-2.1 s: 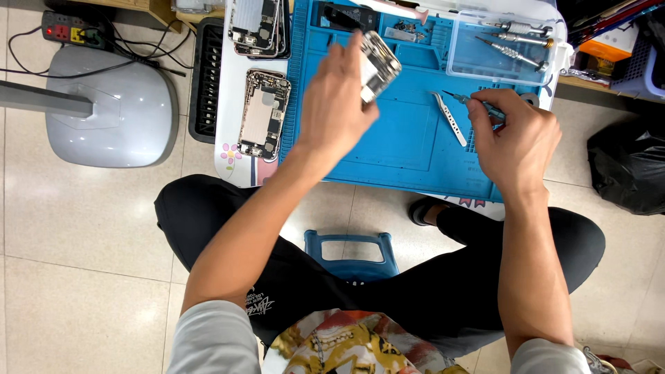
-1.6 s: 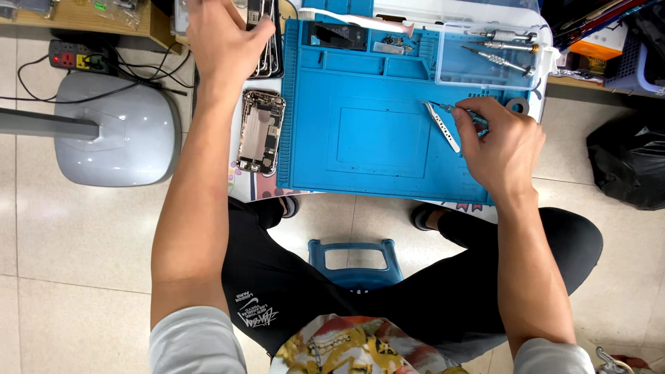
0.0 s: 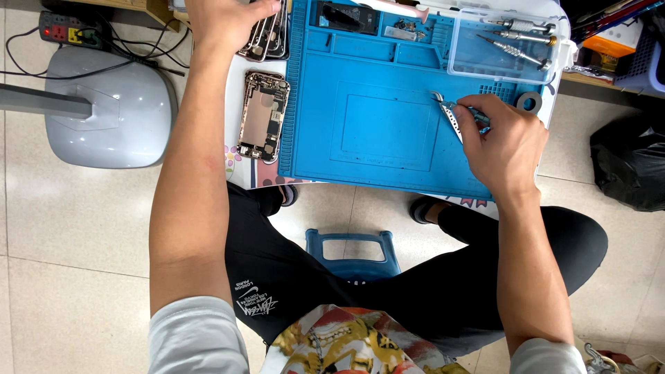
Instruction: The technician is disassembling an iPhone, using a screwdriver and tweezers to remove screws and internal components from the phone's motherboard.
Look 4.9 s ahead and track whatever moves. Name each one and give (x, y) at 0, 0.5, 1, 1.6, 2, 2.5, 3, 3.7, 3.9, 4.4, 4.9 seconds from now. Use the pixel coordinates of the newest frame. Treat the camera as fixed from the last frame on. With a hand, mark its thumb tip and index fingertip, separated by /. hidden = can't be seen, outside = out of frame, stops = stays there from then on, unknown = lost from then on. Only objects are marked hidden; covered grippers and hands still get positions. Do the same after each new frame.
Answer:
open iPhone housing with pale interior: (263, 115) (263, 115) (263, 115) (261, 110) (257, 114) (252, 114) (256, 111) (232, 105) (242, 107) (305, 111) (381, 130)
blue precision screwdriver: (471, 113) (472, 113) (472, 112) (470, 117) (466, 114) (460, 116) (456, 117) (454, 118) (453, 118) (460, 115) (485, 103)
right hand: (460, 105)/(462, 103) (459, 105)/(461, 103) (458, 105)/(461, 102) (455, 109)/(458, 106) (454, 108)/(456, 106) (450, 109)/(452, 107) (444, 111)/(446, 108) (442, 112)/(446, 109) (440, 113)/(443, 110) (448, 108)/(452, 105) (471, 96)/(477, 95)

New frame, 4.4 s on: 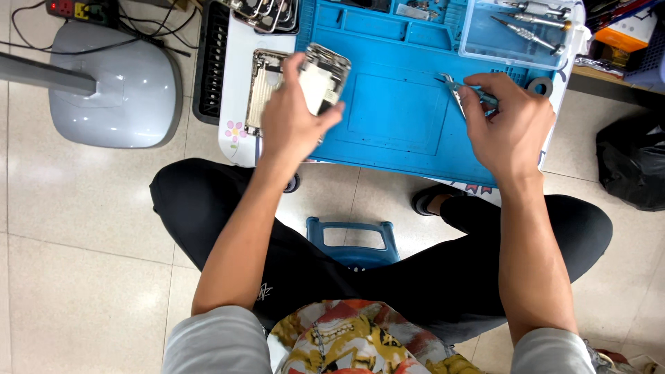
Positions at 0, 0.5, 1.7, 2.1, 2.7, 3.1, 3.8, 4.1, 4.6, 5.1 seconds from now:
open iPhone housing with pale interior: (317, 87) (392, 112) (396, 126) stops
blue precision screwdriver: (476, 95) (504, 81) (493, 84) (491, 89) (486, 90) (484, 89) (481, 91) stops
left hand: (342, 105)/(302, 62) (408, 129)/(383, 82) (396, 134)/(383, 96) (398, 128)/(392, 93) stops
right hand: (464, 86)/(468, 84) (489, 73)/(495, 73) (477, 78)/(484, 77) (472, 80)/(480, 79) (468, 81)/(475, 83) (467, 83)/(474, 83) (463, 84)/(471, 85) stops

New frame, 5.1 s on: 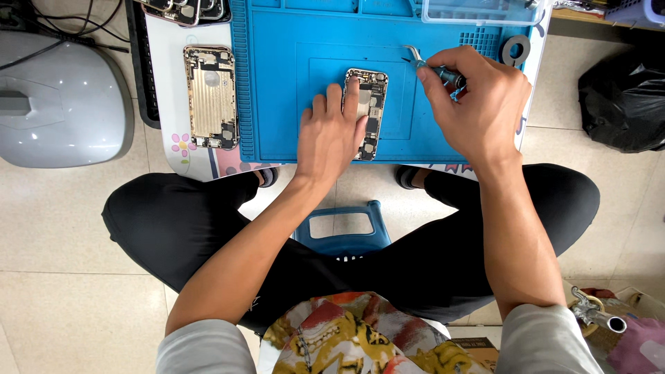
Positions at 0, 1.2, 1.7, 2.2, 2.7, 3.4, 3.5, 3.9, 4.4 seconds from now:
blue precision screwdriver: (443, 74) (440, 78) (441, 74) (444, 71) (446, 71) (424, 82) (418, 79) (412, 85) (414, 90)
left hand: (365, 116)/(352, 79) (367, 112)/(351, 78) (365, 113)/(353, 78) (366, 138)/(356, 77) (346, 164)/(354, 105) unknown
right hand: (422, 68)/(432, 66) (418, 70)/(428, 68) (421, 67)/(434, 58) (426, 64)/(438, 57) (435, 69)/(441, 67) (426, 89)/(429, 71) (421, 91)/(427, 73) (408, 93)/(423, 76) (410, 93)/(431, 74)

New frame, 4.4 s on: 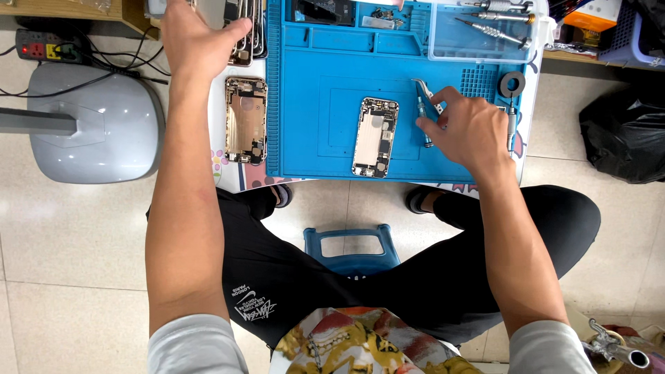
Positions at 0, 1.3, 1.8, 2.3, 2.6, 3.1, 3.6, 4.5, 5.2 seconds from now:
gold iPhone housing with logic board: (220, 12) (212, 15) (259, 32) (311, 51) (346, 64) (385, 111) stops
small SIM card tray: hidden (506, 103) (501, 94) (493, 82) (464, 85) (428, 100) (410, 121) stops
left hand: (249, 22)/outside (237, 9)/outside unknown
right hand: (420, 118)/(438, 102) (502, 105)/(507, 97) (510, 107)/(507, 108) (496, 82)/(500, 59) (473, 78)/(469, 75) (431, 100)/(435, 94) (415, 115)/(414, 116) (418, 119)/(417, 121) (414, 121)/(412, 124)

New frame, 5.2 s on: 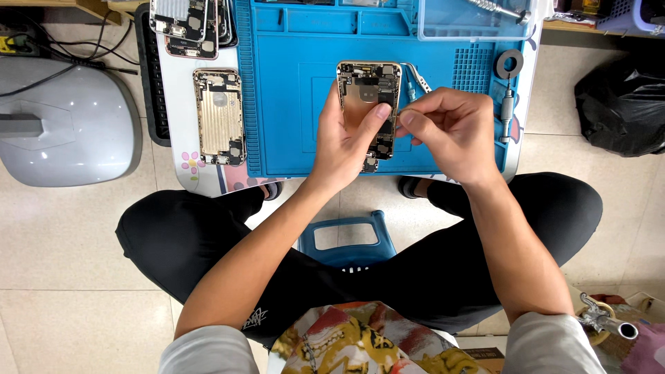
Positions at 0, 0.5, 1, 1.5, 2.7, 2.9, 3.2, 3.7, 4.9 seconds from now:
gold iPhone housing with logic board: (368, 108) (374, 112) (379, 96) (395, 104) (390, 108) (411, 97) (427, 99) (442, 88) (451, 89)
stack of iPhone housings: (187, 22) (187, 22) (187, 22) (209, 8) (200, 4) (301, 25) (378, 72) stops
left hand: (390, 106)/(379, 85) (394, 106)/(384, 96) (393, 99)/(387, 69) (235, 9)/outside (217, 4)/outside (335, 55)/outside (413, 107)/(368, 70) (412, 97)/(374, 61) (391, 87)/(374, 73)
right hand: (404, 114)/(402, 117) (406, 114)/(400, 128) (395, 108)/(389, 104) (412, 99)/(403, 94) (407, 102)/(399, 101) (418, 89)/(413, 68) (422, 80)/(427, 61) (414, 85)/(432, 63) (420, 76)/(439, 56)

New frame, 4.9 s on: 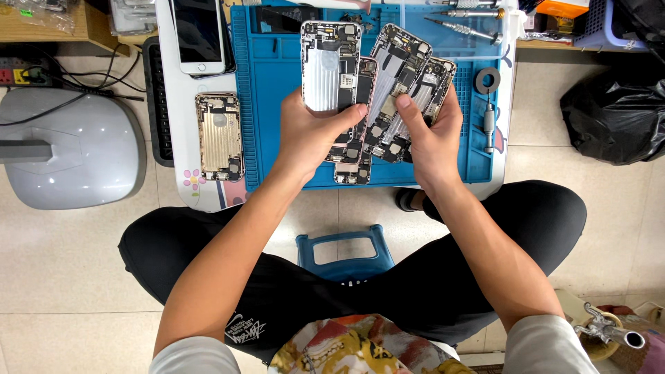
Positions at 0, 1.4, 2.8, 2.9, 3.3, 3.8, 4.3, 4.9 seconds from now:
gold iPhone housing with logic board: (426, 104) (432, 99) (438, 95) (438, 95) (436, 94) hidden hidden hidden
stack of iPhone housings: (355, 91) (354, 92) (366, 96) (366, 95) (366, 97) (369, 99) (367, 98) (366, 92)
left hand: (372, 104)/(355, 92) (363, 92)/(349, 92) (366, 101)/(357, 85) (366, 100)/(358, 83) (364, 101)/(353, 94) (368, 106)/(359, 90) (360, 98)/(354, 90) (352, 95)/(345, 80)
right hand: (398, 93)/(414, 75) (401, 89)/(417, 74) (419, 91)/(423, 72) (416, 92)/(422, 72) (411, 93)/(418, 75) (411, 95)/(409, 79) (426, 94)/(426, 79) (436, 93)/(435, 81)

